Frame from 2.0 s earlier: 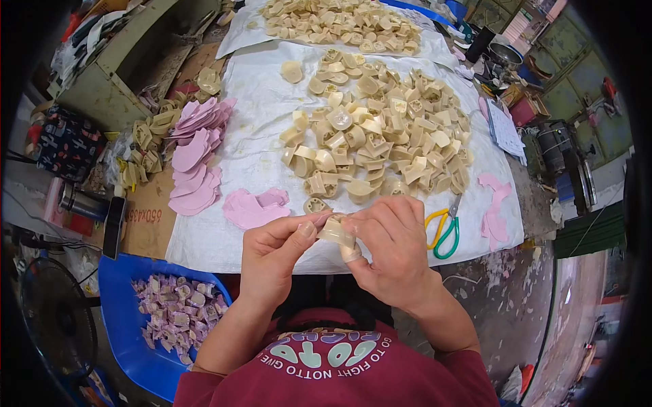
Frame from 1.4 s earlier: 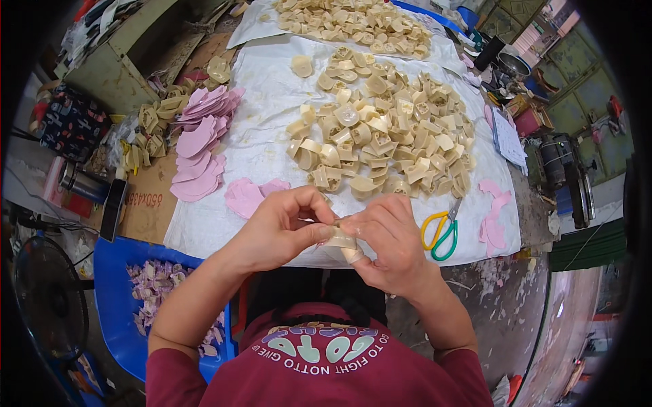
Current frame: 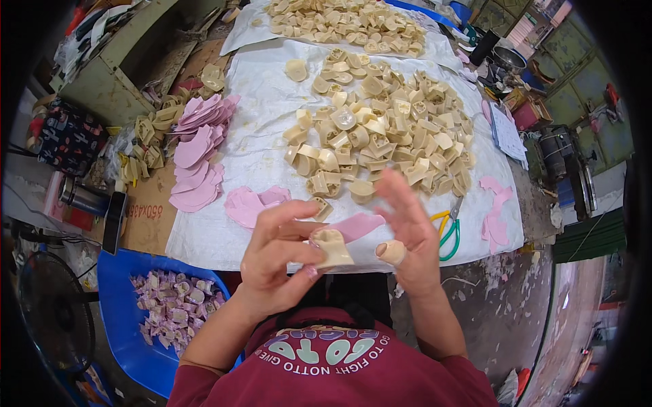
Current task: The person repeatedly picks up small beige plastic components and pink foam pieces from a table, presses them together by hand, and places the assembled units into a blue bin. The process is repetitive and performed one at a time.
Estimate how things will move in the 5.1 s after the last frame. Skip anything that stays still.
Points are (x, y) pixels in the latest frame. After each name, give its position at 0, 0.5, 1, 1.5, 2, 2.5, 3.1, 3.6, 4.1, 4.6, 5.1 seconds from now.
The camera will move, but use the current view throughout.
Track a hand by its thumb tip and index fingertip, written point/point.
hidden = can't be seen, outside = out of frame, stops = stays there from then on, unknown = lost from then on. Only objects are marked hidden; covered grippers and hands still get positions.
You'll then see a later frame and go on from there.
beige plastic heel block: (331, 249) (343, 239) (336, 223) (337, 229) (343, 206) (324, 232) (325, 228) (332, 226) (340, 237) (339, 237) (343, 224)
pink glitter strip: (348, 230) (346, 225) (336, 219) (332, 230) (335, 204) (326, 222) (328, 219) (329, 223) (341, 233) (341, 231) (342, 216)
left hand: (321, 260)/(321, 251) (329, 251)/(338, 245) (331, 230)/(337, 222) (339, 227)/(331, 219) (320, 214)/(336, 193) (310, 206)/(317, 177) (315, 202)/(315, 174) (331, 240)/(314, 178) (319, 244)/(348, 193) (323, 248)/(336, 209) (348, 240)/(329, 213)
right hand: (379, 238)/(392, 178) (364, 244)/(353, 227) (340, 237)/(348, 224) (351, 227)/(350, 223) (357, 221)/(356, 208) (339, 228)/(326, 204) (322, 235)/(319, 197) (337, 242)/(326, 204) (353, 215)/(337, 210) (356, 226)/(343, 218) (363, 205)/(343, 200)

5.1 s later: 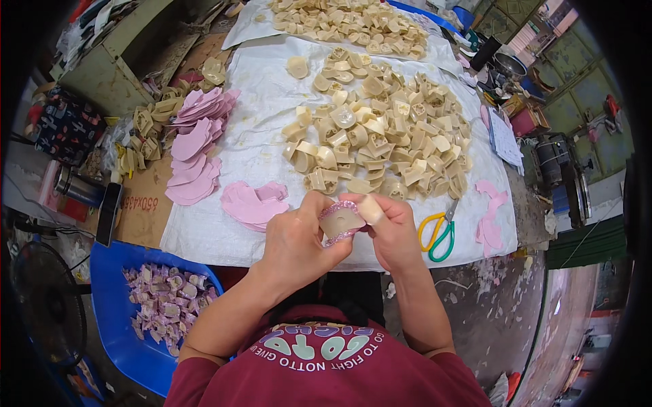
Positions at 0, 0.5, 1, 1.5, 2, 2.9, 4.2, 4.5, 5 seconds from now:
beige plastic heel block: (341, 222) (339, 211) (331, 205) (339, 228) (206, 254) hidden hidden hidden hidden
pink glitter strip: (340, 214) (337, 203) (331, 197) (339, 219) (204, 255) hidden hidden hidden hidden
beige plastic heel block: (360, 186) (360, 186) (360, 186) (360, 186) (360, 186) (360, 186) (371, 183) (318, 194) (310, 257)
pink glitter strip: hidden hidden hidden hidden (268, 201) (279, 196) (317, 139) (309, 148) (309, 187)
left hand: (346, 237)/(328, 210) (346, 225)/(325, 205) (329, 211)/(322, 177) (331, 226)/(336, 208) (194, 227)/(209, 242) (264, 243)/(257, 228) (302, 140)/(321, 138) (289, 147)/(319, 151) (283, 178)/(306, 170)
right hand: (362, 203)/(342, 198) (356, 201)/(342, 184) (355, 204)/(347, 187) (349, 221)/(333, 237) (285, 252)/(277, 255) (296, 194)/(296, 193) (373, 184)/(379, 167) (361, 193)/(361, 155) (325, 265)/(318, 245)

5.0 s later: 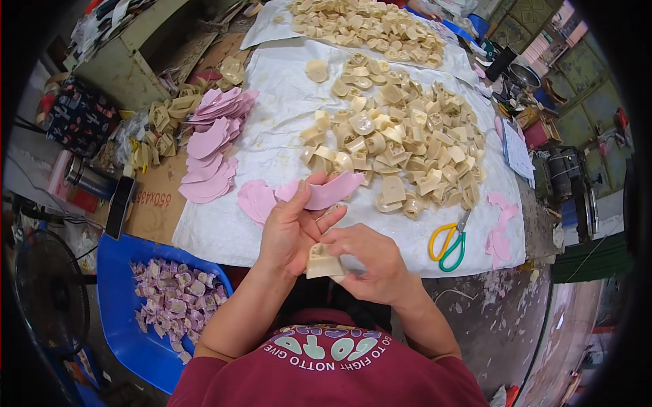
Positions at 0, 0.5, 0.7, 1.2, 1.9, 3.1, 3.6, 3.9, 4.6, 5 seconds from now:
beige plastic heel block: (324, 261) (342, 249) (344, 250) (347, 246) (346, 233) (342, 227) (329, 236) (340, 265) (337, 231) (340, 234)
pink glitter strip: (326, 192) (317, 217) (320, 216) (326, 217) (336, 222) (331, 245) (321, 238) (342, 248) (336, 234) (337, 228)
left hand: (301, 182)/(324, 175) (312, 216)/(341, 200) (315, 218)/(341, 202) (313, 213)/(344, 199) (322, 223)/(336, 222) (329, 214)/(333, 212) (317, 249)/(318, 237) (330, 275)/(331, 271) (324, 244)/(328, 237) (336, 236)/(338, 227)
right hand: (338, 270)/(334, 251) (352, 251)/(358, 235) (354, 251)/(359, 237) (354, 248)/(363, 234) (363, 246)/(361, 228) (340, 238)/(342, 224) (336, 260)/(340, 224) (377, 253)/(360, 230) (347, 252)/(343, 223) (350, 246)/(345, 228)

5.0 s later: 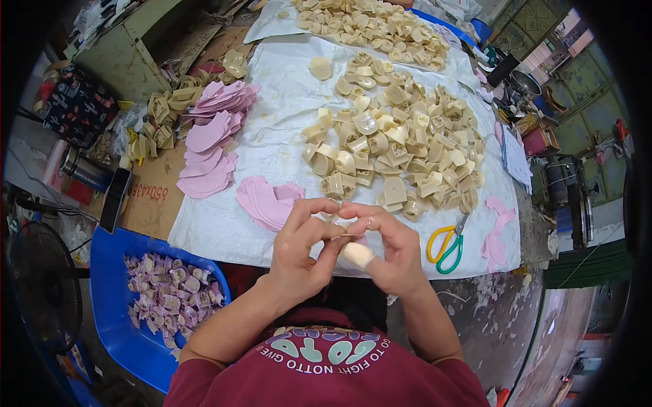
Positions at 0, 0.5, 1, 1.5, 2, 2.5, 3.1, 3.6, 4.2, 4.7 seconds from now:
beige plastic heel block: (342, 234) (341, 237) (342, 212) (334, 233) (336, 227) (344, 230) (346, 244) (348, 245) (350, 225) (348, 225)
pink glitter strip: (340, 228) (335, 242) (334, 211) (337, 223) (338, 219) (341, 227) (346, 245) (350, 239) (349, 217) (346, 216)
left hand: (338, 236)/(341, 227) (340, 237)/(337, 227) (330, 215)/(339, 197) (323, 204)/(330, 179) (329, 205)/(329, 175) (338, 248)/(322, 181) (326, 256)/(347, 214) (336, 256)/(342, 227) (359, 239)/(335, 223) (356, 238)/(337, 222)
right hand: (352, 246)/(348, 228) (360, 233)/(359, 227) (360, 229)/(358, 219) (347, 227)/(332, 201) (333, 233)/(330, 198) (345, 249)/(338, 205) (362, 235)/(351, 227) (367, 236)/(355, 229) (375, 216)/(357, 206) (369, 219)/(356, 198)

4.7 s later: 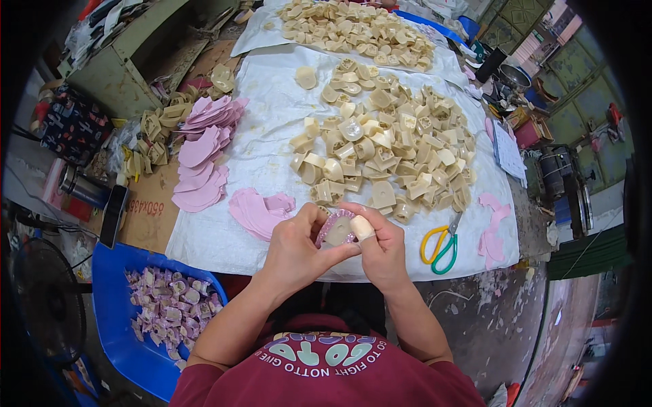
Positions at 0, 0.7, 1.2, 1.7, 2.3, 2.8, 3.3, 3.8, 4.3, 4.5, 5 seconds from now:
beige plastic heel block: (337, 231) (340, 232) (336, 232) (327, 230) (151, 262) hidden hidden hidden hidden hidden hidden
pink glitter strip: (335, 223) (338, 223) (334, 232) (327, 229) (151, 260) hidden hidden hidden hidden hidden hidden
beige plastic heel block: (392, 247) (392, 247) (392, 247) (392, 247) (392, 247) (392, 247) (392, 247) (377, 242) (310, 253) (323, 252) (326, 243)
pink glitter strip: hidden hidden hidden hidden (276, 211) (269, 216) (304, 237) (325, 217) (328, 209) (309, 204) (310, 214)
left hand: (346, 244)/(326, 229) (330, 231)/(344, 207) (331, 246)/(331, 225) (332, 244)/(325, 229) (157, 265)/(145, 250) (261, 240)/(258, 219) (288, 225)/(300, 222) (306, 207)/(320, 201) (301, 203)/(319, 193) (286, 193)/(301, 183) (293, 210)/(317, 200)
right hand: (357, 224)/(344, 205) (353, 233)/(339, 242) (356, 220)/(340, 242) (348, 232)/(343, 225) (303, 231)/(305, 215) (278, 220)/(279, 216) (343, 253)/(340, 238) (375, 255)/(379, 233) (309, 266)/(308, 236) (330, 259)/(327, 231) (341, 249)/(340, 230)

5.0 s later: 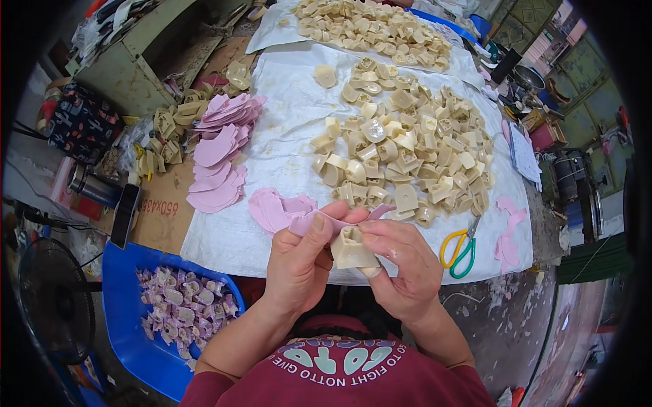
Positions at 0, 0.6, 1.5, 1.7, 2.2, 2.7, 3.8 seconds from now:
beige plastic heel block: (354, 250) (356, 237) (356, 256) (360, 246) (356, 250) (350, 258) (348, 238)
pink glitter strip: (338, 221) (348, 221) (354, 251) (345, 251) (344, 261) (369, 237) (344, 237)
left hand: (321, 217)/(344, 205) (335, 225)/(345, 216) (353, 250)/(363, 213) (350, 225)/(358, 205) (349, 240)/(349, 239) (341, 272)/(341, 263) (343, 246)/(348, 240)
right hand: (368, 255)/(370, 237) (374, 254)/(373, 232) (365, 259)/(366, 248) (363, 256)/(364, 240) (358, 260)/(359, 246) (387, 253)/(407, 196) (360, 260)/(362, 234)

